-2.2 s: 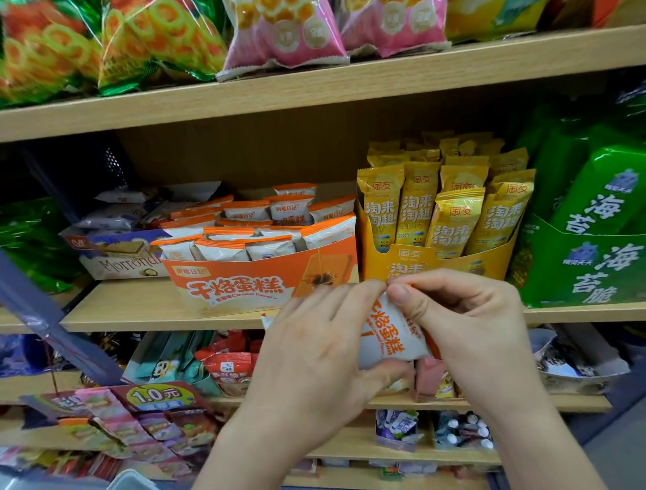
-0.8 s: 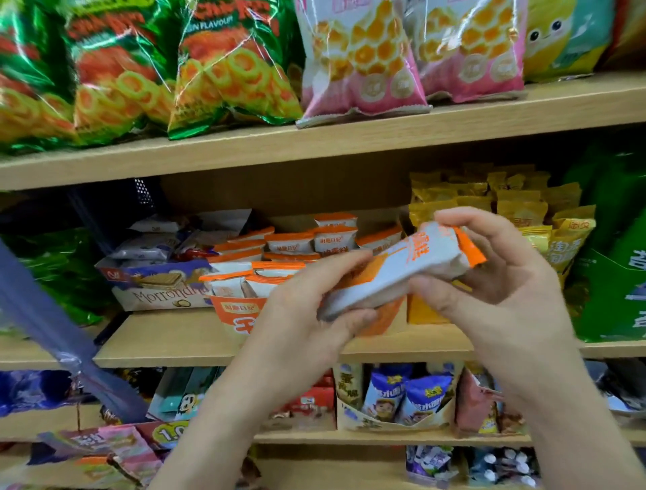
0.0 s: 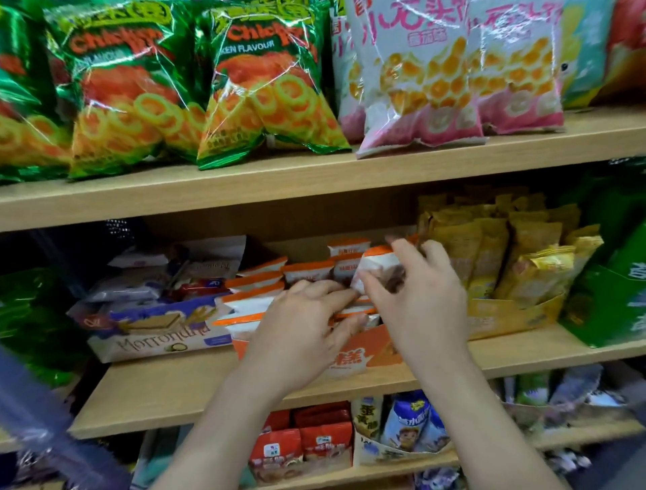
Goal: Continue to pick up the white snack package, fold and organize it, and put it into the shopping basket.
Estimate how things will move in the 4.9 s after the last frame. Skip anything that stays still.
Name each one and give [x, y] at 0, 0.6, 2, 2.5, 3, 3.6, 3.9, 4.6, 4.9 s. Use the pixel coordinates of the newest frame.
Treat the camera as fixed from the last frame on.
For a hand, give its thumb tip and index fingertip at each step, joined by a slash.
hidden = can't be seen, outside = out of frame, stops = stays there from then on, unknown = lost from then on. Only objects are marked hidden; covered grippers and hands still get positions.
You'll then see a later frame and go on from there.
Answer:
white and orange cake packet: hidden hidden [324, 475] outside outside hidden hidden hidden hidden
left hand: [365, 309]/[366, 281] [341, 268]/[342, 296] outside unknown
right hand: [363, 273]/[387, 245] [353, 296]/[359, 298] [341, 434]/[327, 423] outside unknown

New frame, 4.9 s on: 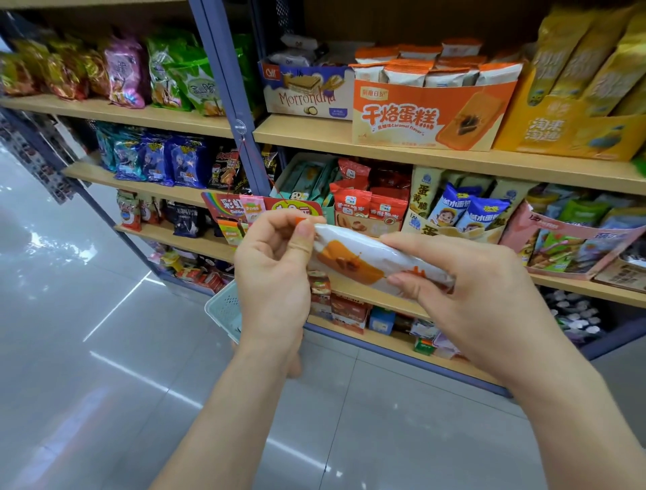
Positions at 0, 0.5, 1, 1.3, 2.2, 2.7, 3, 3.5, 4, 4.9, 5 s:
white and orange cake packet: [373, 263] [379, 253] [398, 259] [388, 249] [207, 249] [126, 225] [165, 211] [286, 140] [450, 81] [479, 32] [475, 42]
left hand: [305, 221]/[312, 217] [325, 239]/[344, 223] [354, 247]/[357, 236] [342, 244]/[345, 233] [150, 243]/[139, 240] [64, 225]/[43, 216] [133, 220]/[126, 188] [238, 156]/[240, 140] [424, 102]/[423, 69] [467, 67]/[470, 60] [467, 62]/[466, 49]
right hand: [389, 275]/[380, 227] [396, 266]/[392, 222] [397, 259]/[405, 219] [411, 241]/[417, 205] [221, 269]/[211, 215] [171, 240]/[156, 206] [214, 222]/[193, 192] [331, 108]/[321, 103] [497, 48]/[503, 52] [499, 19]/[494, 3] [488, 32]/[485, 20]

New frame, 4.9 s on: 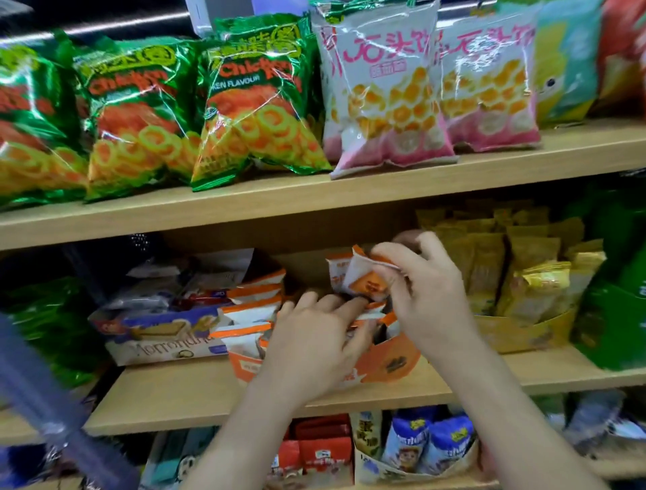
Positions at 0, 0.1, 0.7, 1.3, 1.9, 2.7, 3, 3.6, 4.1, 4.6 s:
white and orange cake packet: [338, 274] [338, 274] [338, 274] [349, 265] [447, 294] [523, 411] [527, 469] outside outside outside
left hand: [371, 316]/[367, 291] [369, 316]/[360, 288] [370, 332]/[356, 302] [375, 348]/[359, 318] [359, 297]/[346, 282] [469, 419]/[463, 386] [499, 405]/[479, 362] [482, 401]/[496, 393] [509, 431]/[505, 417] [475, 432]/[473, 410]
right hand: [386, 263]/[374, 248] [378, 272]/[369, 260] [365, 260]/[360, 252] [375, 258]/[371, 239] [488, 297]/[501, 278] [548, 352]/[524, 336] [519, 383]/[490, 374] [545, 414]/[493, 419] [538, 428]/[486, 434] [522, 458]/[521, 434]

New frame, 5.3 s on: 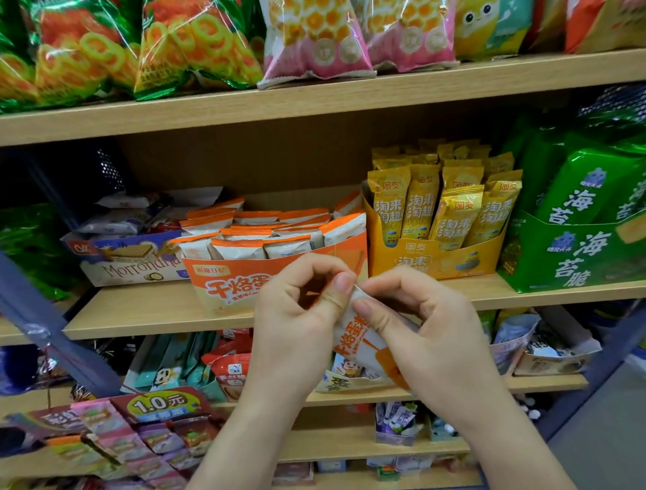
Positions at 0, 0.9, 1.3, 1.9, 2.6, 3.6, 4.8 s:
white and orange cake packet: [368, 338] [358, 293] [365, 295] [358, 286] [352, 306] [338, 299] [334, 291]
left hand: [361, 268]/[363, 277] [332, 284]/[339, 261] [301, 280]/[315, 266] [332, 292]/[335, 268] [343, 284]/[353, 262] [311, 260]/[309, 264] [332, 275]/[337, 265]
right hand: [356, 303]/[349, 296] [391, 297]/[363, 270] [367, 300]/[362, 272] [369, 283]/[376, 258] [359, 286]/[362, 271] [371, 275]/[362, 253] [348, 288]/[334, 283]

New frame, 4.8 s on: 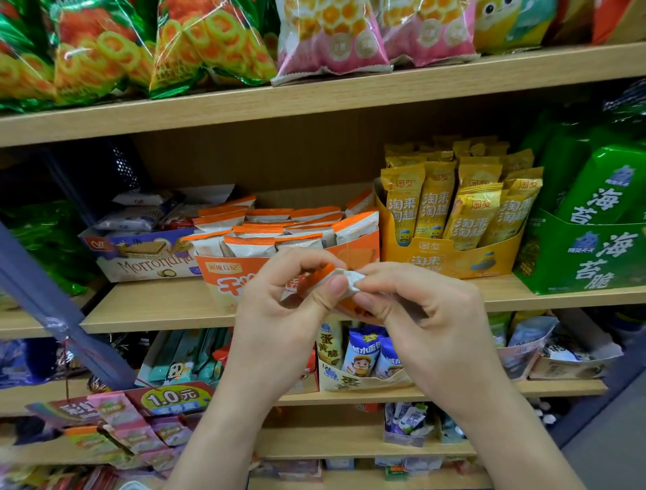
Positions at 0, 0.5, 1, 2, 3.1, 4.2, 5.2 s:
white and orange cake packet: [348, 291] [354, 295] [371, 296] [373, 306] [369, 325] [386, 161] [353, 192]
left hand: [347, 275]/[351, 264] [295, 264]/[302, 256] [314, 280]/[321, 269] [355, 280]/[373, 252] [360, 277]/[377, 246] [328, 225]/[323, 218] [328, 231]/[330, 212]
right hand: [362, 288]/[348, 282] [377, 301]/[363, 267] [387, 300]/[383, 265] [388, 285]/[381, 262] [399, 261]/[398, 251] [425, 152]/[435, 115] [377, 178]/[375, 163]

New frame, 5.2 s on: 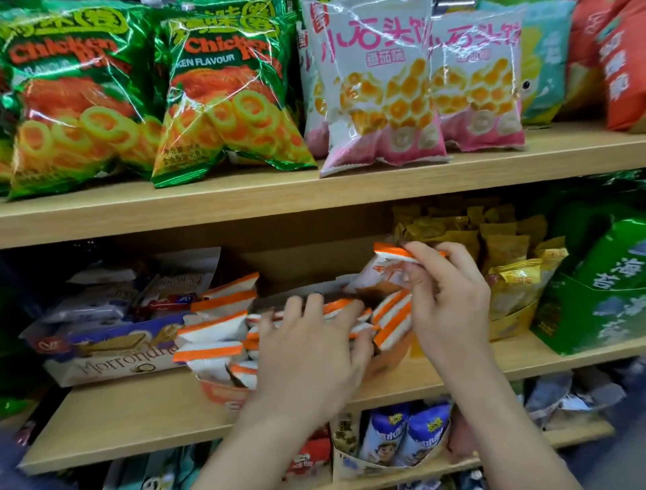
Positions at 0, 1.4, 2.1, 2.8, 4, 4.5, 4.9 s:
white and orange cake packet: hidden hidden [386, 268] [411, 410] outside outside outside
left hand: [368, 322]/[359, 293] [377, 280]/[366, 280] [335, 258]/[335, 246] [371, 373]/[373, 360] outside/[289, 487] outside outside
right hand: [417, 260]/[409, 241] [382, 329]/[384, 304] [421, 295]/[438, 233] [427, 442]/[398, 407] outside/[332, 480] outside outside

